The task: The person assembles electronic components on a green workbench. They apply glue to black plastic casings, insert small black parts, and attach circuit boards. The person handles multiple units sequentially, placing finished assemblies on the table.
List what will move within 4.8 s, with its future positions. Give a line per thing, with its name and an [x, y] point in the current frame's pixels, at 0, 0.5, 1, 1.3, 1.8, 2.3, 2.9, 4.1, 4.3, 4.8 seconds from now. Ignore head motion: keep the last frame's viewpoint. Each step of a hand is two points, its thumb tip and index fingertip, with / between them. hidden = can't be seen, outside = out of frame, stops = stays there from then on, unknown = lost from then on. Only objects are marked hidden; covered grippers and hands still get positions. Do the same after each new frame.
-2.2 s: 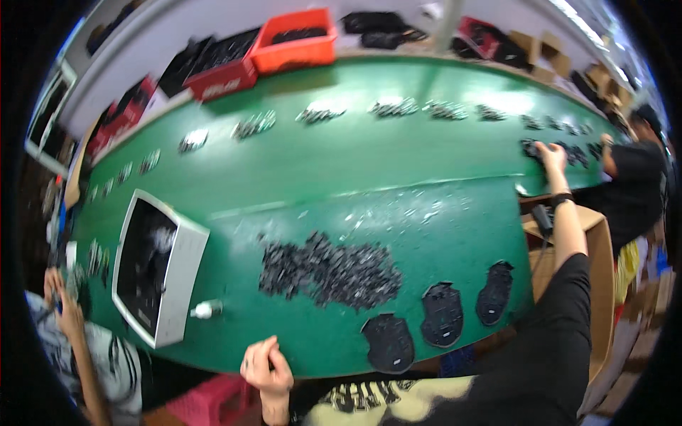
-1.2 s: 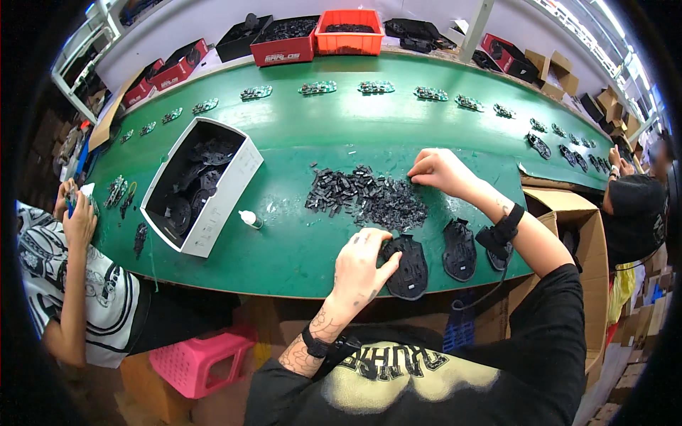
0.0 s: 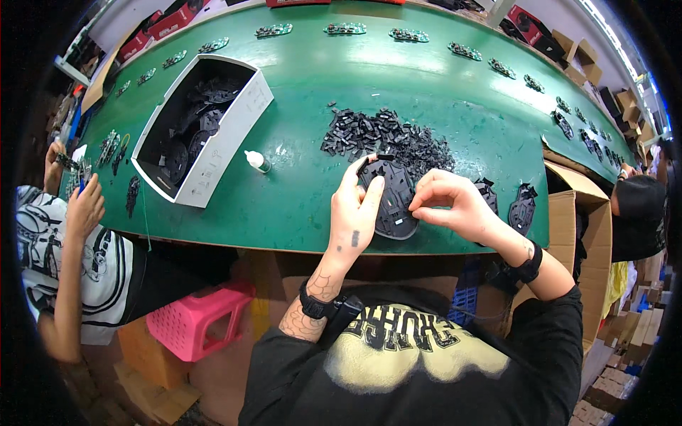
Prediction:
black plastic mouse casing: [391, 198] [391, 199] [394, 199] [394, 201] [389, 204] [385, 200] [383, 207] [427, 178] [429, 187] [555, 121]
left hand: [380, 179]/[373, 158] [380, 182]/[373, 161] [382, 182]/[373, 161] [382, 184]/[373, 162] [377, 187]/[371, 165] [374, 182]/[365, 161] [388, 183]/[374, 154] [412, 187]/[394, 153] [412, 192]/[390, 153] [311, 218]/[299, 197]
right hand: [420, 215]/[417, 209] [416, 217]/[416, 211] [426, 214]/[426, 205] [421, 218]/[421, 209] [410, 216]/[413, 205] [418, 136]/[414, 128] [438, 120]/[433, 117] [432, 180]/[434, 167] [427, 180]/[418, 172] [553, 120]/[558, 120]

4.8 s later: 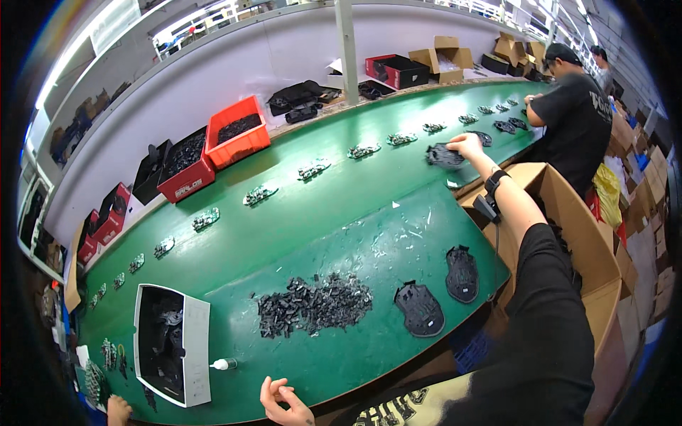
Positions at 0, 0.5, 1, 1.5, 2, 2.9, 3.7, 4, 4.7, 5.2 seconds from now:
black plastic mouse casing: [419, 309] [419, 309] [426, 311] [338, 366] [308, 363] [304, 369] [292, 366] [291, 363] [347, 305] [431, 157]
left hand: [283, 387]/[265, 377] [283, 386]/[274, 374] [411, 293]/[400, 278] [334, 350]/[320, 332] [297, 353]/[293, 342] [297, 356]/[291, 345] [287, 362]/[262, 347] [291, 360]/[263, 344] [305, 379]/[268, 358] [266, 388]/[254, 378]
right hand: [447, 148]/[452, 142] [452, 121]/[461, 114] [367, 262]/[357, 257] [351, 277]/[351, 271] [359, 354]/[348, 351] [338, 363]/[328, 358] [315, 280]/[306, 275] [305, 334]/[297, 329] [351, 286]/[345, 280] [435, 151]/[446, 141]

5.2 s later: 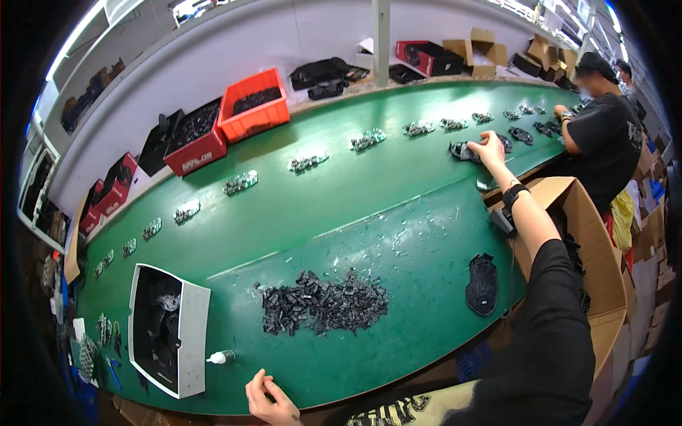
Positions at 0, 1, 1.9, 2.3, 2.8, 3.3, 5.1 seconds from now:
black plastic mouse casing: [466, 151] [496, 145] stops
black plastic mouse casing: [482, 284] [479, 291] [291, 284] [306, 285] [299, 283] [304, 286] [296, 283]
left hand: [266, 379]/[254, 368] [280, 372]/[278, 364] [290, 280]/[284, 257] [313, 274]/[302, 254] [309, 271]/[297, 253] [315, 280]/[302, 261] [297, 277]/[289, 262]
right hand: [470, 145]/[482, 136] [483, 271]/[475, 255] [356, 261]/[351, 254] [372, 226]/[372, 226] [377, 210]/[371, 205] [350, 283]/[345, 277] [350, 268]/[357, 261]

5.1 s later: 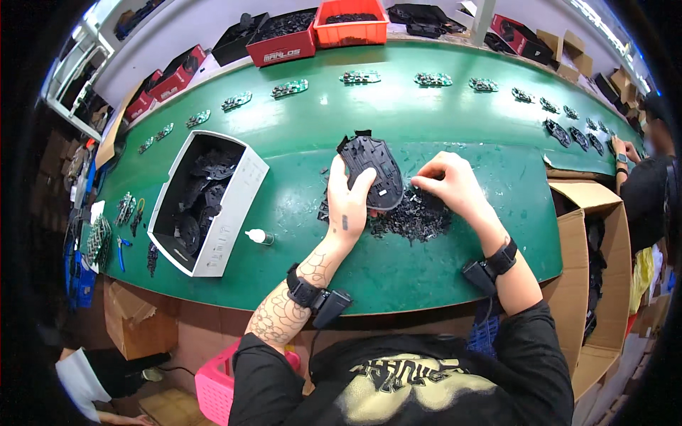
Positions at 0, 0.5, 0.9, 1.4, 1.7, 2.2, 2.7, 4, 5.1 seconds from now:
black plastic mouse casing: [373, 171] [383, 177] [393, 178] [400, 182] [487, 117] [524, 128] [536, 124] [566, 134] [566, 134]
black plastic mouse casing: hidden hidden hidden hidden hidden hidden [215, 179] [425, 176] [526, 122]
left hand: [372, 170]/[367, 155] [378, 180]/[368, 157] [387, 186]/[366, 151] [396, 191]/[372, 152] [382, 179]/[366, 148] [387, 187]/[378, 153] [229, 175]/[214, 171] [389, 178]/[392, 167] [183, 193]/[175, 182]
right hand: [418, 183]/[425, 179] [424, 164]/[420, 165] [424, 168]/[421, 159] [410, 178]/[404, 169] [493, 118]/[493, 109] [535, 127]/[551, 125] [525, 122]/[531, 119] [427, 160]/[424, 149] [517, 120]/[534, 118]

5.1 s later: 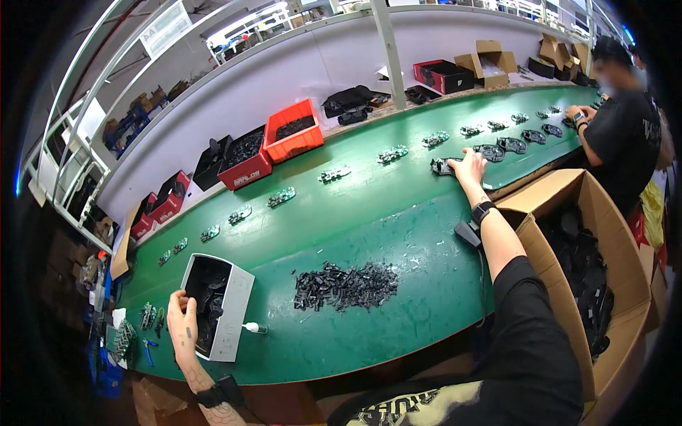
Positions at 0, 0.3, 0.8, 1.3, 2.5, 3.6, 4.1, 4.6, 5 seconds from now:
black plastic mouse casing: hidden hidden [192, 316] [293, 250] [305, 269] [319, 258] [401, 184] [408, 177] [404, 181]
black plastic mouse casing: hidden hidden hidden hidden hidden hidden hidden [199, 329] [221, 313]
left hand: [192, 300]/[185, 293] [226, 320]/[211, 309] [182, 304]/[179, 315] [279, 254]/[281, 251] [321, 262]/[323, 253] [321, 262]/[316, 242] [202, 303]/[194, 291] [193, 314]/[183, 300] [198, 287]/[191, 272]
right hand: [451, 162]/[466, 151] [436, 155]/[442, 148] [348, 256]/[346, 250] [359, 270]/[355, 264] [345, 239]/[340, 234] [355, 240]/[359, 243] [426, 175]/[423, 179] [416, 176]/[424, 165] [337, 258]/[334, 251]

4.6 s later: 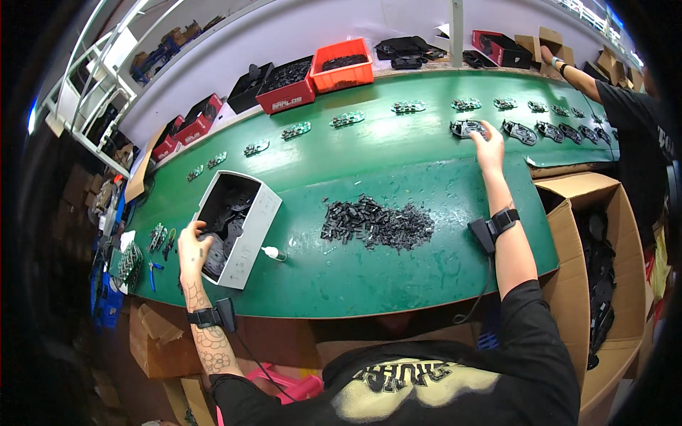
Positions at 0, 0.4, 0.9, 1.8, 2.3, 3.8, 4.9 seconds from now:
black plastic mouse casing: [214, 253] [249, 232] [347, 193] [355, 195] [361, 199] [425, 129] [425, 129]
black plastic mouse casing: hidden hidden hidden hidden hidden [210, 229] [324, 192]
left hand: [209, 237]/[200, 222] [227, 199]/[220, 184] [337, 188]/[334, 181] [354, 196]/[340, 179] [359, 202]/[349, 180] [208, 218]/[199, 216] [311, 187]/[309, 186]
right hand: [471, 131]/[480, 124] [380, 194]/[377, 187] [369, 201]/[375, 192] [370, 183]/[369, 178] [367, 191]/[362, 182] [378, 180]/[376, 175] [368, 194]/[368, 188]

